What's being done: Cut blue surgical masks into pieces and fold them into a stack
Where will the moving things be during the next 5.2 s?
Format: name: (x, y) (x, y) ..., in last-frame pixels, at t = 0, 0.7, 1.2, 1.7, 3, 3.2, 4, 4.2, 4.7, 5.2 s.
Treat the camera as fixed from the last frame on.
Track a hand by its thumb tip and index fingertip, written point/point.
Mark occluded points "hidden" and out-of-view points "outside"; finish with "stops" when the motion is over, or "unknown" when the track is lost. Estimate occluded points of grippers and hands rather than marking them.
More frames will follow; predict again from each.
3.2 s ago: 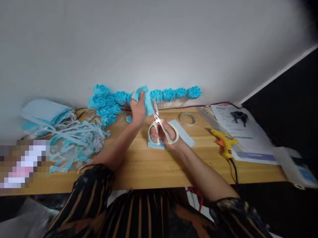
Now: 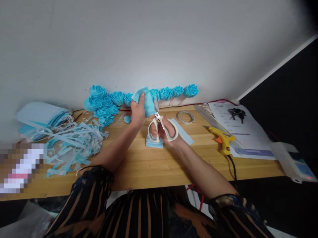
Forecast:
left hand: (143, 91)/(145, 94) (146, 93)/(146, 100) (146, 93)/(146, 101) (145, 91)/(144, 97) stops
right hand: (162, 114)/(150, 119) (163, 115)/(152, 118) (162, 116)/(152, 119) (162, 117)/(150, 117) (159, 117)/(150, 119) (159, 117)/(150, 118) (154, 119)/(149, 117) (157, 119)/(147, 118) (160, 117)/(149, 116) (163, 116)/(151, 113)

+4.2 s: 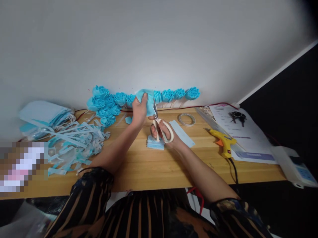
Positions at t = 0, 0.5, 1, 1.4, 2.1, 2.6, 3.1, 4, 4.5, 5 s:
white-handled scissors: (158, 122) (160, 121) (162, 121) (161, 122) (171, 115) (181, 109) (179, 111) (182, 112) (177, 113) (170, 115)
blue surgical mask piece: (147, 101) (146, 101) (147, 102) (143, 100) (146, 101) (162, 120) (159, 107) (167, 113) (162, 111) (156, 107)
left hand: (146, 91)/(146, 97) (146, 91)/(146, 97) (150, 93)/(148, 97) (145, 91)/(144, 99) (146, 91)/(147, 97) (170, 116)/(166, 117) (157, 102)/(152, 103) (156, 95)/(155, 100) (164, 103)/(164, 104) (155, 96)/(154, 101)
right hand: (159, 120)/(150, 119) (163, 119)/(152, 117) (165, 117)/(153, 115) (163, 118)/(152, 117) (166, 114)/(161, 109) (170, 113)/(175, 104) (171, 112)/(173, 106) (172, 112)/(174, 105) (167, 115)/(170, 107) (160, 118)/(165, 110)

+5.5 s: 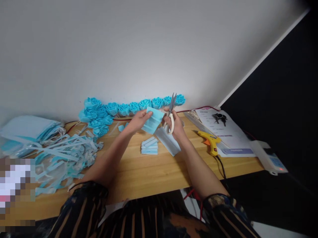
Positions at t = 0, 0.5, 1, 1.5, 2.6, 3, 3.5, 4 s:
white-handled scissors: (170, 114) (173, 113) (168, 116) (166, 116) (168, 117) (166, 116) (157, 124) (152, 128)
blue surgical mask piece: (153, 120) (157, 123) (155, 125) (145, 112) (157, 123) (149, 114) (146, 112) (128, 103)
left hand: (155, 112)/(153, 117) (157, 124)/(155, 125) (159, 122)/(157, 123) (147, 106)/(145, 107) (159, 124)/(157, 123) (151, 109)/(150, 109) (145, 105)/(143, 113) (124, 94)/(126, 101)
right hand: (162, 117)/(164, 111) (163, 116)/(168, 110) (158, 118)/(162, 111) (157, 119)/(159, 113) (157, 120)/(162, 112) (155, 121)/(160, 114) (149, 126)/(154, 119) (150, 128)/(143, 130)

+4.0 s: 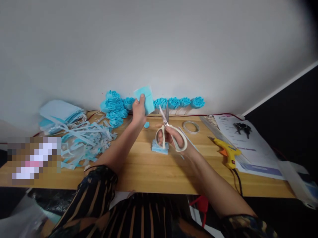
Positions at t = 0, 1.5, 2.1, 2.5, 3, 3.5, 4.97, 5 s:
white-handled scissors: (167, 127) (162, 127) stops
blue surgical mask piece: (146, 99) (148, 100) (148, 101) (150, 104) (149, 104) (148, 104) (146, 103) (146, 102)
left hand: (143, 90)/(144, 97) (145, 92)/(145, 102) (146, 93)/(145, 102) (148, 97)/(146, 105) (147, 96)/(145, 106) (146, 96)/(145, 106) (144, 96)/(144, 103) (143, 96)/(143, 103)
right hand: (166, 126)/(157, 127) (161, 126)/(152, 127) (161, 123)/(150, 125) (164, 124)/(153, 127) (163, 124)/(154, 129) (163, 125)/(154, 129) (164, 124)/(151, 129) (164, 124)/(151, 129)

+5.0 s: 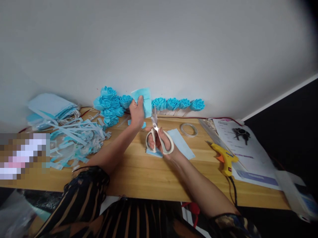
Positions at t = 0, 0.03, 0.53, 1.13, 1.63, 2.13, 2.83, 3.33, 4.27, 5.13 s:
white-handled scissors: (156, 130) (156, 129) (158, 128) (160, 129) (160, 129) (159, 129) (161, 127) (160, 127) (161, 126) (163, 126)
blue surgical mask piece: (143, 102) (143, 102) (147, 104) (148, 105) (148, 105) (148, 105) (151, 108) (150, 107) (152, 109) (154, 110)
left hand: (141, 95)/(140, 102) (140, 94)/(140, 102) (145, 96)/(144, 103) (146, 96)/(147, 102) (146, 96)/(147, 101) (146, 97)/(147, 103) (153, 99)/(152, 100) (155, 101)/(153, 98) (154, 100)/(153, 102) (157, 103)/(155, 107)
right hand: (160, 127)/(146, 131) (160, 127)/(146, 131) (162, 125)/(148, 129) (163, 125)/(150, 128) (162, 126)/(151, 130) (161, 126)/(152, 131) (163, 125)/(152, 127) (164, 125)/(150, 128) (164, 124)/(151, 127) (165, 124)/(152, 126)

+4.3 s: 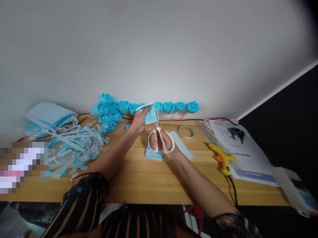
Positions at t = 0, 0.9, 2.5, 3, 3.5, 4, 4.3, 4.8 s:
blue surgical mask piece: (149, 113) (151, 114) (152, 115) (150, 113) (147, 109) (144, 108) stops
left hand: (150, 104)/(149, 106) (153, 107)/(152, 111) (152, 109)/(153, 110) (148, 106)/(147, 101) (148, 101)/(145, 103) (144, 101)/(145, 104) stops
right hand: (161, 127)/(149, 131) (162, 127)/(150, 130) (160, 127)/(152, 128) (157, 128)/(154, 131) (151, 132)/(151, 129) (149, 135)/(148, 132) (158, 130)/(147, 132) (159, 130)/(147, 133)

